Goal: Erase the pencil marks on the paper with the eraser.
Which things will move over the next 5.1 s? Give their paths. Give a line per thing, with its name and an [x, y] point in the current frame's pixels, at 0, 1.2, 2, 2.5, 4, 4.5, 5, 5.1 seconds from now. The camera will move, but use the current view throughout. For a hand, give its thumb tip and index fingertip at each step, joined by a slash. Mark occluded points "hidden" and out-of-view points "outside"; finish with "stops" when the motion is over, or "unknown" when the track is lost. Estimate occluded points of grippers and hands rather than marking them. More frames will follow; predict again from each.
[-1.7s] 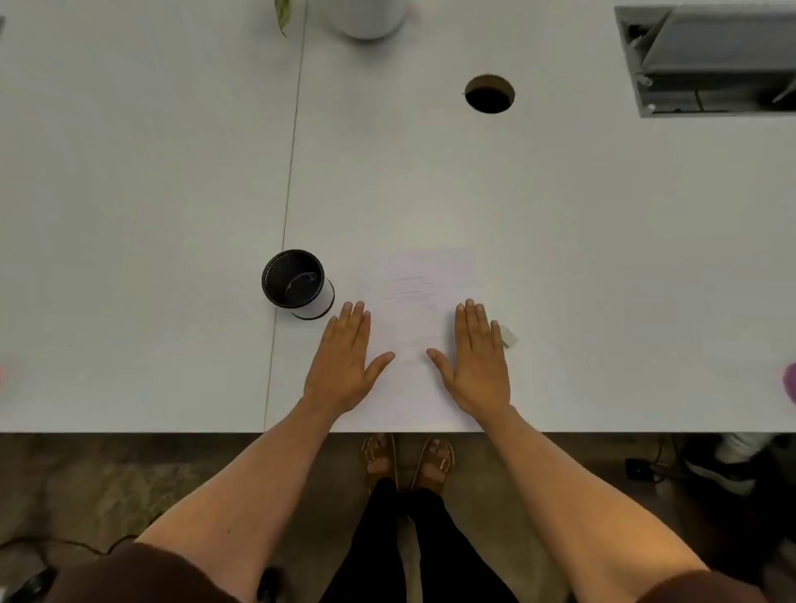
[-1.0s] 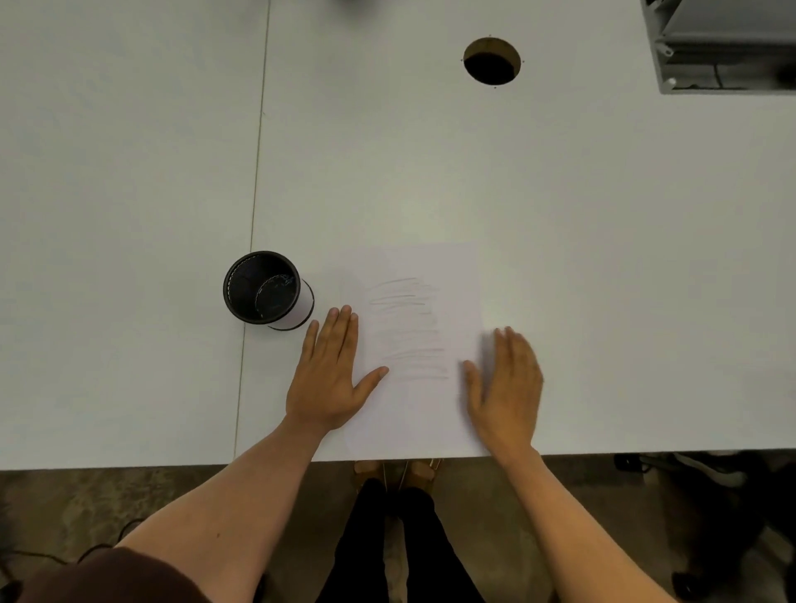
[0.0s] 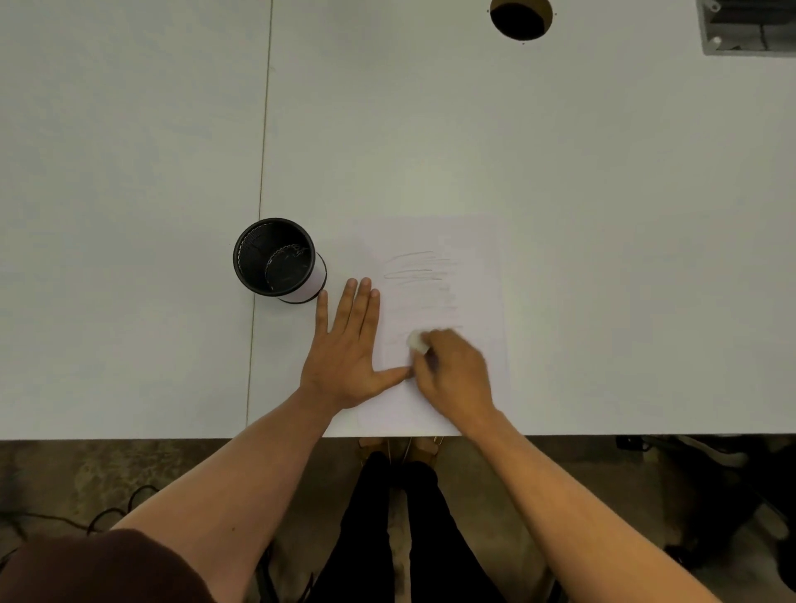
small white eraser: [419, 342] [415, 338] [407, 339] [412, 305] [391, 339] [409, 310] [423, 292] [421, 297]
right hand: [419, 351]/[423, 343] [418, 345]/[419, 341] [407, 344]/[405, 332] [413, 308]/[414, 299] [390, 345]/[388, 329] [405, 311]/[405, 302] [423, 289]/[424, 286] [420, 296]/[420, 294]

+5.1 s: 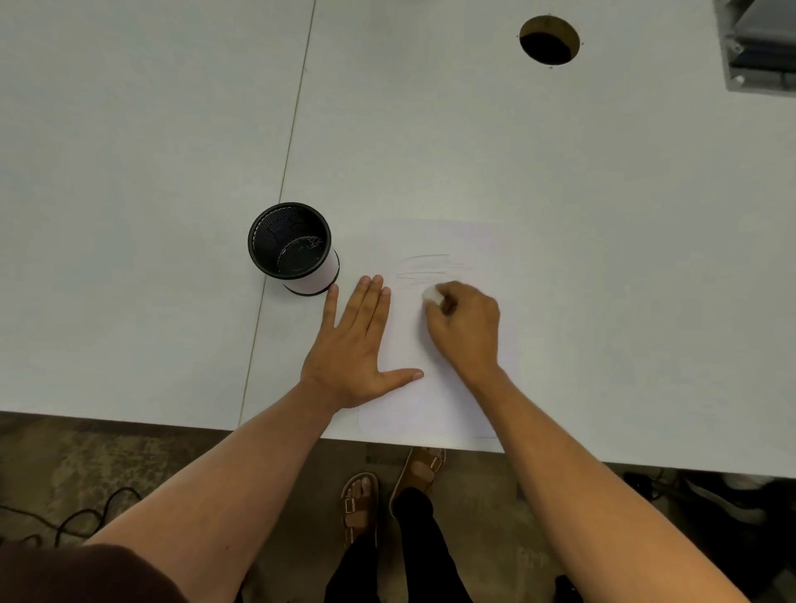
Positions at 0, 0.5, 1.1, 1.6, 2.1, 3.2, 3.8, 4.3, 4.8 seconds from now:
small white eraser: [434, 296] [403, 340] [409, 300] [404, 282] [409, 273] [401, 296] [404, 255] [420, 248] [403, 246]
right hand: [433, 298]/[432, 297] [401, 344]/[402, 332] [406, 301]/[408, 293] [401, 284]/[403, 280] [406, 275]/[408, 276] [399, 301]/[399, 292] [401, 256]/[404, 252] [419, 247]/[420, 244] [407, 249]/[402, 248]

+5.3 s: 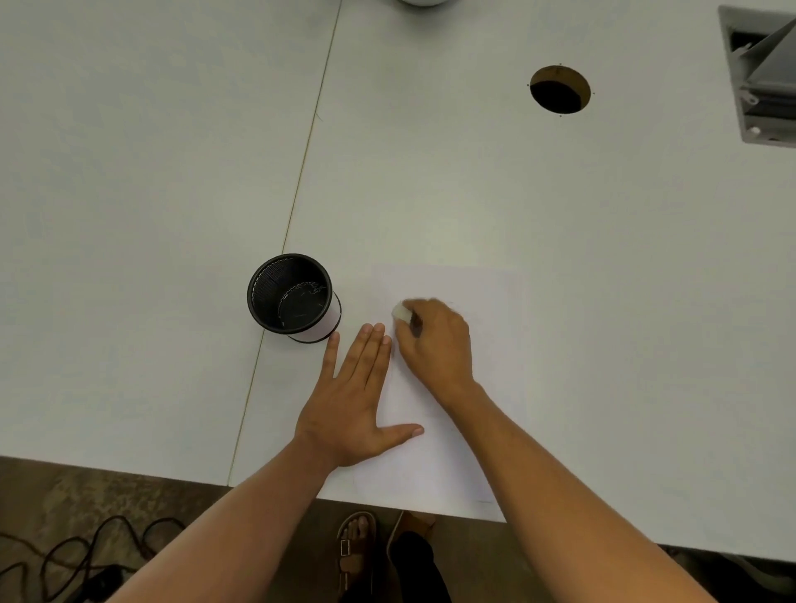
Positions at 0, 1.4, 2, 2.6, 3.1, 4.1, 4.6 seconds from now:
small white eraser: [403, 313] [415, 301] [409, 353] [414, 365] [407, 364] [404, 363] [403, 348]
right hand: [402, 316]/[402, 307] [416, 306]/[415, 301] [411, 357]/[410, 349] [412, 373]/[412, 363] [404, 370]/[405, 359] [401, 370]/[402, 359] [400, 355]/[402, 342]

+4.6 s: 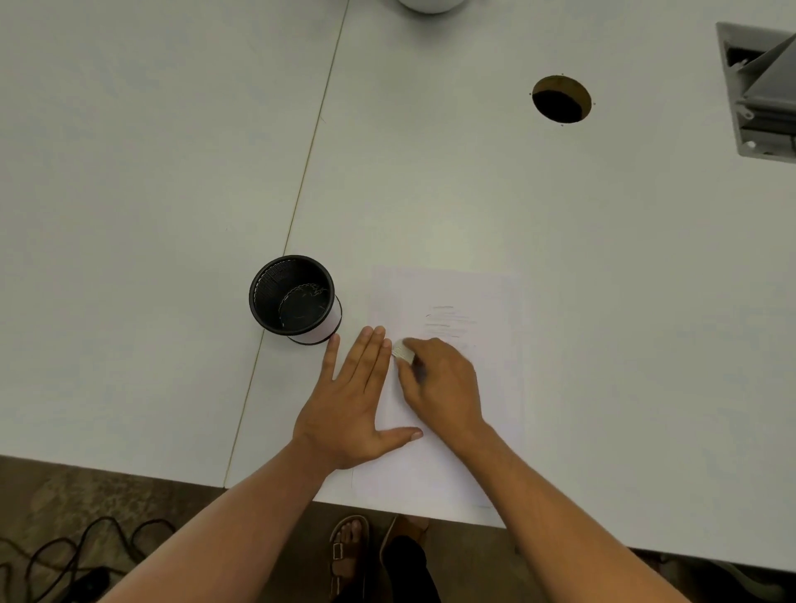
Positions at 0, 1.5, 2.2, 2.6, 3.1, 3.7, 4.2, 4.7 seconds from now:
small white eraser: [403, 352] [428, 379] [428, 337] [421, 358] [423, 343] [435, 297] [465, 298] [462, 296]
right hand: [401, 358]/[402, 346] [427, 385]/[429, 373] [428, 343]/[429, 336] [417, 366]/[421, 353] [421, 348]/[422, 340] [434, 296]/[434, 298] [468, 303]/[463, 297] [465, 299]/[461, 294]

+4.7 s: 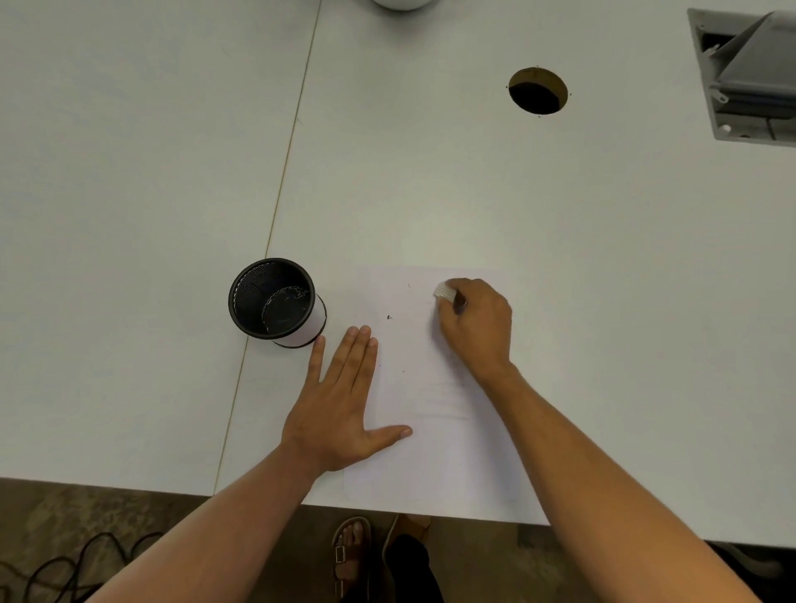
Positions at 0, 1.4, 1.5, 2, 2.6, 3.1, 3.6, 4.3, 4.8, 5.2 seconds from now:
small white eraser: [445, 292] [436, 297] [425, 307] [417, 307] [396, 356] [401, 345] [411, 363] [451, 299] [458, 305] [439, 329]
right hand: [448, 294]/[444, 289] [437, 298]/[436, 296] [425, 311]/[423, 310] [419, 311]/[417, 309] [397, 360]/[396, 349] [399, 351]/[401, 339] [409, 369]/[409, 355] [452, 299]/[451, 296] [456, 306]/[455, 303] [437, 331]/[438, 326]

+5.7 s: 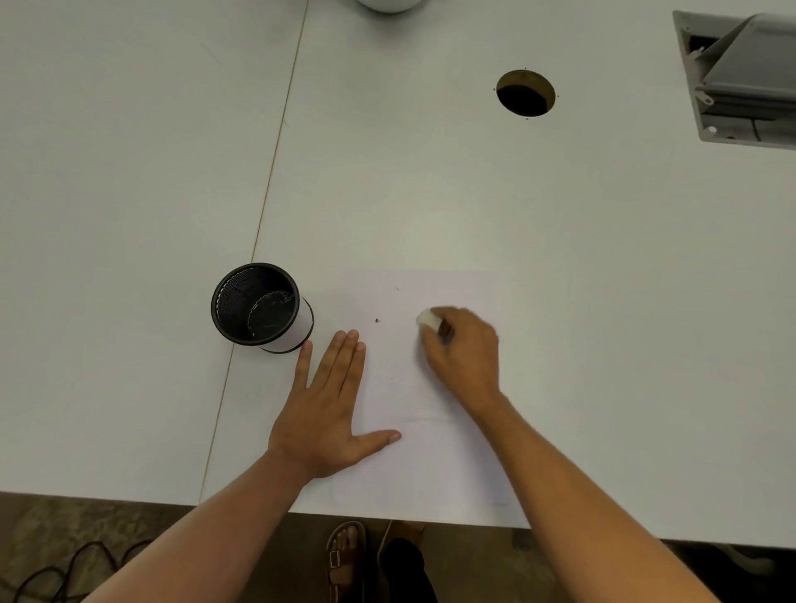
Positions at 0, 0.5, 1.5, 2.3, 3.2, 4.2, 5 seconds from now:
small white eraser: [430, 321] [422, 329] [434, 344] [446, 320] [446, 306] [432, 302] [405, 372]
right hand: [427, 321]/[428, 316] [421, 333]/[420, 327] [433, 349]/[432, 342] [446, 324]/[445, 326] [443, 306]/[442, 303] [432, 305]/[431, 301] [402, 376]/[405, 363]

